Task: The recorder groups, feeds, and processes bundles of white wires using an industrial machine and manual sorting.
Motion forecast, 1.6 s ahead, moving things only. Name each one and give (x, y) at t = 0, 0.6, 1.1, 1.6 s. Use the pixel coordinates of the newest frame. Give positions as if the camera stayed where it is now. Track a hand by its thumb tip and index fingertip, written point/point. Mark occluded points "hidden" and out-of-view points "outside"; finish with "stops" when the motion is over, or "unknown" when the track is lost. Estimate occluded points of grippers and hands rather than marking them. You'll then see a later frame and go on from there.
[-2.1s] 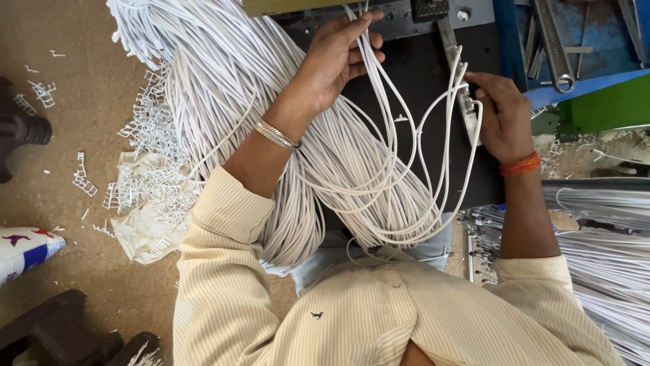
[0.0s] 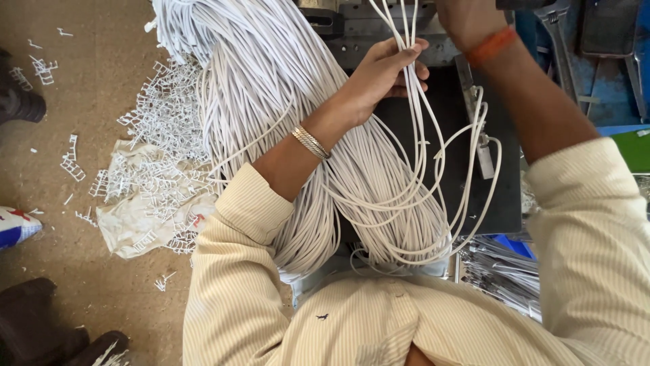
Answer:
small bunch of white cables: (419, 137) (420, 135) (425, 132) (439, 136)
left hand: (415, 48)/(427, 45) (413, 45)/(426, 48) (419, 44)/(431, 46) (422, 39)/(438, 59)
right hand: (450, 7)/(450, 11) (453, 93)/(437, 77) outside unknown

